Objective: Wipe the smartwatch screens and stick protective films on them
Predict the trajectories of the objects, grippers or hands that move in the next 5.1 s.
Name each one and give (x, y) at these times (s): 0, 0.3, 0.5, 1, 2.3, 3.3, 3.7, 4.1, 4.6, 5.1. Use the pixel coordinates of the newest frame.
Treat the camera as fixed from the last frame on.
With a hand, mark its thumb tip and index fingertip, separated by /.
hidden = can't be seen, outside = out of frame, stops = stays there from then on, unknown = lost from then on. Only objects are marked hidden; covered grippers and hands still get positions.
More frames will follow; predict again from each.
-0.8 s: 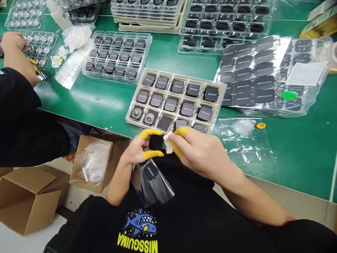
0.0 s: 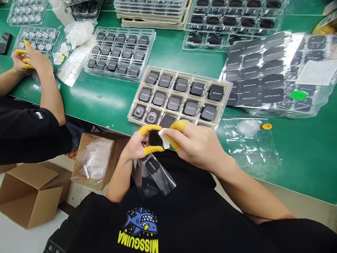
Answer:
black square smartwatch: (155, 138) (154, 139) (156, 139) (158, 139) (154, 136) (159, 119) (161, 110) (164, 113) (167, 121) (166, 123)
white wiping cloth: (164, 138) (165, 148) (156, 147) (160, 151) (220, 137) (291, 131) (293, 133) (298, 137) stops
clear plastic backing sheet: (154, 177) (154, 176) (154, 179) (155, 178) (155, 176) (169, 157) (178, 144) (182, 150) (179, 157) (175, 157)
black protective film with logo: (152, 165) (151, 166) (153, 169) (153, 168) (151, 164) (162, 149) (176, 135) (178, 139) stops
left hand: (161, 153)/(159, 129) (160, 155)/(160, 128) (163, 158)/(163, 133) (162, 153)/(163, 131) (160, 154)/(158, 126) (169, 135)/(159, 109) (179, 124)/(157, 99) (184, 125)/(160, 103) (183, 132)/(163, 109) (179, 135)/(160, 111)
right hand: (173, 132)/(165, 133) (172, 143)/(164, 142) (162, 141)/(152, 141) (168, 144)/(158, 145) (221, 134)/(221, 136) (291, 121)/(296, 134) (283, 129)/(302, 115) (184, 140)/(183, 136) (184, 140)/(181, 135) (182, 138)/(181, 138)

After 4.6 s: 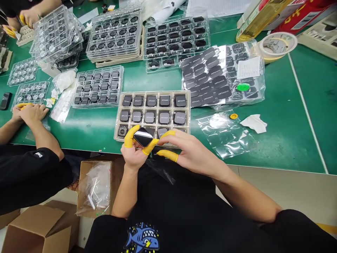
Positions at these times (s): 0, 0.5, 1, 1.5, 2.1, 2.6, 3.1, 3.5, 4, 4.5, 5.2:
black square smartwatch: (143, 137) (144, 138) (136, 133) (151, 148) (153, 147) (152, 147) (151, 147) (151, 147) (151, 147) (150, 145) (147, 149)
clear plastic backing sheet: (160, 167) (159, 167) (152, 156) (163, 176) (164, 178) (164, 178) (164, 179) (164, 178) (163, 178) (162, 175) (158, 183)
black protective film with logo: (157, 152) (157, 152) (152, 171) (148, 149) (152, 148) (152, 147) (151, 147) (150, 147) (150, 147) (150, 145) (147, 149)
left hand: (158, 144)/(138, 128) (157, 146)/(139, 130) (149, 137)/(134, 125) (166, 164)/(153, 136) (167, 163)/(155, 136) (161, 161)/(153, 136) (160, 161)/(152, 137) (162, 163)/(151, 137) (161, 164)/(151, 136) (161, 164)/(154, 145) (154, 161)/(150, 138)
right hand: (161, 150)/(157, 147) (160, 148)/(159, 149) (161, 168)/(159, 175) (150, 146)/(159, 146) (145, 147)/(157, 145) (149, 143)/(157, 144) (149, 143)/(155, 144) (148, 143)/(155, 144) (147, 143)/(153, 144) (141, 156)/(148, 148) (142, 142)/(150, 150)

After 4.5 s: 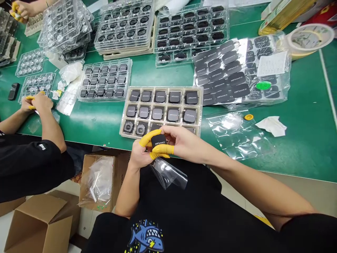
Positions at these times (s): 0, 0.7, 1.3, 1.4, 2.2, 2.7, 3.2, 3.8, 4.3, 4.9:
black square smartwatch: (158, 141) (155, 145) (153, 147) (151, 146) (154, 145) (155, 130) stops
black square smartwatch: (141, 129) (141, 129) (141, 129) (141, 129) (141, 129) (141, 129) (141, 129) (140, 128) (145, 144) (153, 144)
clear plastic backing sheet: (169, 174) (165, 182) (162, 183) (162, 183) (162, 182) (144, 173) (138, 174) (149, 171) (154, 177) (155, 182)
black protective film with logo: (158, 141) (155, 145) (153, 147) (152, 146) (154, 145) (155, 130) stops
left hand: (168, 162)/(161, 142) (162, 159)/(157, 134) (160, 158)/(156, 138) (158, 158)/(154, 137) (161, 160)/(158, 142) (131, 145)/(120, 128) (123, 149)/(117, 138) (137, 144)/(137, 138) (144, 148)/(149, 148) (161, 155)/(153, 133)
right hand: (149, 153)/(156, 145) (150, 138)/(158, 147) (148, 144)/(154, 149) (147, 146)/(153, 149) (146, 143)/(148, 145) (158, 131)/(154, 130) (147, 124)/(147, 120) (140, 131)/(138, 124) (143, 147)/(141, 143) (147, 142)/(152, 138)

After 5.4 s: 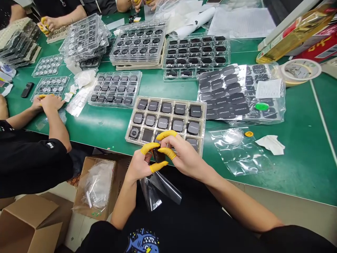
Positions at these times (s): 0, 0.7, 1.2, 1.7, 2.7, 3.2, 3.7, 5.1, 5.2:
black square smartwatch: (159, 155) (156, 147) (160, 146) (169, 152) (155, 160) (157, 160) (157, 153) stops
white wiping cloth: (271, 144) (271, 144) (274, 138) (178, 151) (158, 165) (161, 157) (183, 149) stops
clear plastic backing sheet: (159, 189) (167, 182) (170, 180) (170, 185) (161, 191) stops
left hand: (167, 165)/(160, 147) (166, 156)/(150, 137) (170, 154)/(155, 137) (178, 167)/(171, 144) (169, 178)/(165, 155) (168, 177)/(164, 153) (163, 169)/(158, 144) stops
right hand: (166, 148)/(164, 151) (241, 131)/(247, 140) (280, 140)/(274, 135) (186, 153)/(179, 152) (163, 161)/(159, 164) (164, 153)/(161, 156) (185, 146)/(182, 145) (182, 148)/(179, 154) (184, 146)/(177, 149)

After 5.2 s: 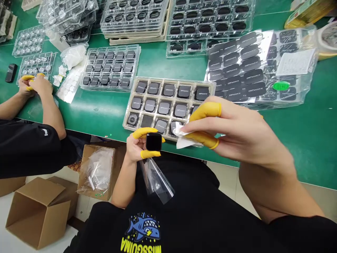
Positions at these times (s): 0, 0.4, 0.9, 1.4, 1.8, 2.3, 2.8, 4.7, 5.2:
black square smartwatch: (154, 142) (161, 144) (156, 140) (153, 141) (155, 142) (153, 142) (153, 143) (153, 143) (130, 139)
white wiping cloth: (183, 137) (156, 137) (172, 138) (176, 129) (176, 130) (171, 145) (162, 138) (280, 130) (280, 130)
clear plastic backing sheet: (157, 180) (160, 178) (160, 179) (158, 181) (159, 183) (157, 184) (157, 185) (176, 171) (153, 165)
left hand: (160, 159)/(155, 132) (165, 163)/(160, 136) (163, 156)/(157, 131) (160, 156)/(154, 131) (161, 158)/(155, 132) (160, 158)/(154, 132) (161, 159)/(155, 133) (164, 153)/(140, 133) (136, 148)/(127, 131)
right hand: (186, 133)/(177, 136) (167, 133)/(157, 136) (176, 136)/(170, 136) (182, 125)/(175, 129) (178, 126)/(173, 128) (173, 141)/(165, 144) (164, 135)/(156, 137) unknown

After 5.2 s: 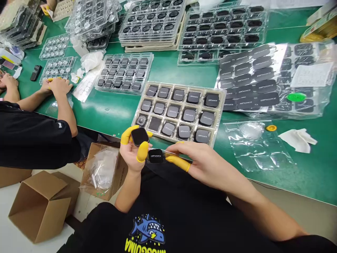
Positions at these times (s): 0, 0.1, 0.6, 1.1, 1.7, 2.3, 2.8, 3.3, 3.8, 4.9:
black square smartwatch: (140, 136) (140, 136) (138, 135) (141, 137) (143, 138) (136, 133) (159, 145) stops
clear plastic backing sheet: (161, 163) (160, 163) (164, 168) (162, 163) (162, 165) (159, 164) (151, 174) (152, 172) stops
black protective film with logo: (155, 156) (155, 156) (156, 154) (157, 150) (159, 147) (158, 166) (161, 140) (160, 143) stops
left hand: (146, 144)/(137, 129) (146, 139)/(137, 127) (146, 138)/(136, 127) (151, 140)/(134, 128) (155, 142)/(136, 129) (143, 137)/(132, 124) (166, 159)/(159, 134) (166, 162)/(156, 133) stops
right hand: (173, 156)/(166, 155) (171, 156)/(164, 155) (171, 154)/(163, 156) (164, 154)/(156, 146) (167, 145)/(158, 146) (168, 161)/(164, 170) (163, 139)/(174, 140) (157, 138)/(164, 140) stops

